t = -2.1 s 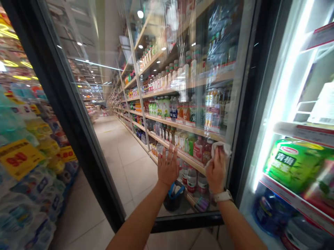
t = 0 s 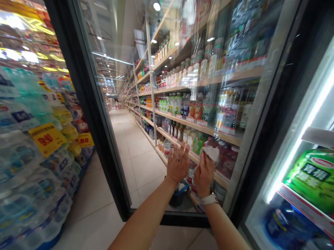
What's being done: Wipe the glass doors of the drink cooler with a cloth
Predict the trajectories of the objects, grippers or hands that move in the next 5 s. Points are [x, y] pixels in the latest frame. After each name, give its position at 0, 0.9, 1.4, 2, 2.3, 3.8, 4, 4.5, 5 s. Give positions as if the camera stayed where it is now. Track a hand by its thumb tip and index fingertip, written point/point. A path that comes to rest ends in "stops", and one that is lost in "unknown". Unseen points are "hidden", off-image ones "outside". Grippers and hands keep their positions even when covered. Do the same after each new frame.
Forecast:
white cloth: [210, 154] [213, 155] [236, 156] [196, 158] [215, 155] [166, 171] [190, 157] [170, 172] [221, 152]
left hand: [187, 159]/[187, 147] [187, 160]/[188, 148] [186, 160]/[187, 148] [185, 159]/[187, 149] [172, 160]/[179, 149] [159, 160]/[158, 148] [158, 161]/[159, 148] [161, 164]/[159, 153] [162, 172]/[159, 161]
right hand: [199, 166]/[201, 154] [201, 168]/[203, 155] [224, 167]/[228, 153] [188, 170]/[187, 158] [207, 168]/[206, 154] [170, 184]/[157, 177] [190, 170]/[182, 158] [174, 185]/[163, 175] [205, 164]/[209, 150]

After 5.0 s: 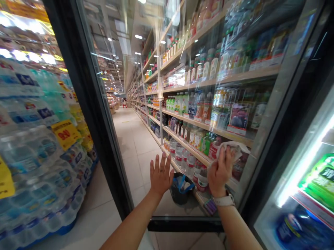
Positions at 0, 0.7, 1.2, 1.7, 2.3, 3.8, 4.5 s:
white cloth: [232, 151] [239, 152] [218, 158] [243, 153] [261, 155] [228, 152] [203, 155]
left hand: [171, 168]/[169, 157] [178, 168]/[178, 158] [209, 158]/[215, 146] [209, 158]/[216, 147] [208, 159]/[215, 148] [189, 154]/[192, 142] [189, 155]/[192, 143]
right hand: [215, 162]/[220, 148] [226, 164]/[231, 150] [210, 171]/[211, 158] [222, 164]/[231, 152] [243, 163]/[254, 151] [219, 165]/[220, 153] [201, 168]/[200, 155]

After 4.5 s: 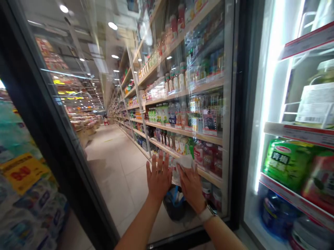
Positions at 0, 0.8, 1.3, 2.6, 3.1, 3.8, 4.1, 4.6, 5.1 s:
white cloth: [184, 164] [197, 167] [198, 175] [200, 182] [203, 169] [196, 183] [202, 168] [203, 174] [205, 171]
left hand: [170, 167]/[168, 156] [186, 174]/[186, 163] [187, 176]/[187, 164] stops
right hand: [184, 177]/[180, 165] [193, 182]/[188, 170] [193, 190]/[193, 177] [193, 193]/[192, 180] [194, 182]/[192, 170] [192, 193]/[186, 183] [195, 182]/[190, 171] [199, 186]/[194, 177] [195, 184]/[194, 171]

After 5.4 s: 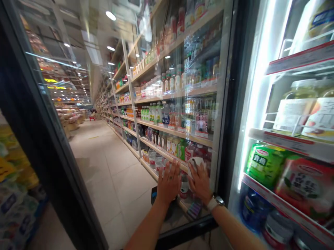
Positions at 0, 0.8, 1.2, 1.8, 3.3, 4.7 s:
white cloth: [196, 165] [201, 162] [210, 176] [198, 167] [198, 164] [199, 164]
right hand: [190, 176]/[191, 164] [194, 171]/[199, 158] [214, 169]/[208, 164] [188, 167]/[195, 155] [194, 168]/[193, 158] [196, 168]/[199, 157]

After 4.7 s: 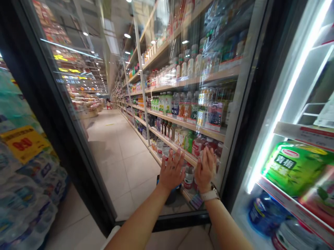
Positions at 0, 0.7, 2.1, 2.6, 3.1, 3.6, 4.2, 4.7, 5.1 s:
white cloth: [205, 158] [201, 162] [189, 164] [207, 159] [205, 153] [212, 152] [195, 155] [208, 157] [195, 163]
left hand: [183, 168]/[183, 154] [183, 169]/[183, 155] [184, 170]/[184, 156] [184, 170]/[184, 156] [169, 162]/[166, 149] [169, 163]/[167, 151] [168, 163]/[167, 151] [185, 167]/[190, 153] [188, 163]/[192, 151]
right hand: [202, 161]/[206, 149] [197, 163]/[199, 152] [188, 168]/[183, 159] [195, 163]/[200, 151] [198, 158]/[205, 146] [207, 157]/[210, 145] [190, 162]/[185, 153] [203, 163]/[208, 151] [191, 169]/[195, 157]

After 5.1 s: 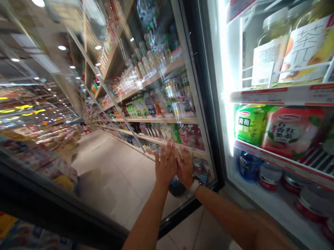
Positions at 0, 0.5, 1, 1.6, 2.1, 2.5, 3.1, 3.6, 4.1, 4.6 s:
white cloth: [182, 154] [196, 148] [202, 146] [205, 158] [193, 141] [198, 143] [193, 135] [187, 144] [183, 157] [172, 164]
left hand: [175, 157]/[174, 146] [176, 157]/[174, 146] [176, 157]/[174, 146] [174, 156]/[173, 144] [174, 155]/[173, 144] [174, 155]/[173, 144] [174, 156]/[173, 145] [174, 157]/[173, 145] [176, 160]/[175, 148] [155, 160]/[144, 150]
right hand: [181, 160]/[179, 150] [192, 158]/[192, 146] [198, 152]/[200, 140] [200, 160]/[206, 150] [191, 149]/[196, 137] [193, 149]/[199, 138] [192, 144]/[190, 132] [187, 152]/[182, 143] [182, 160]/[177, 151] [176, 165]/[167, 159]

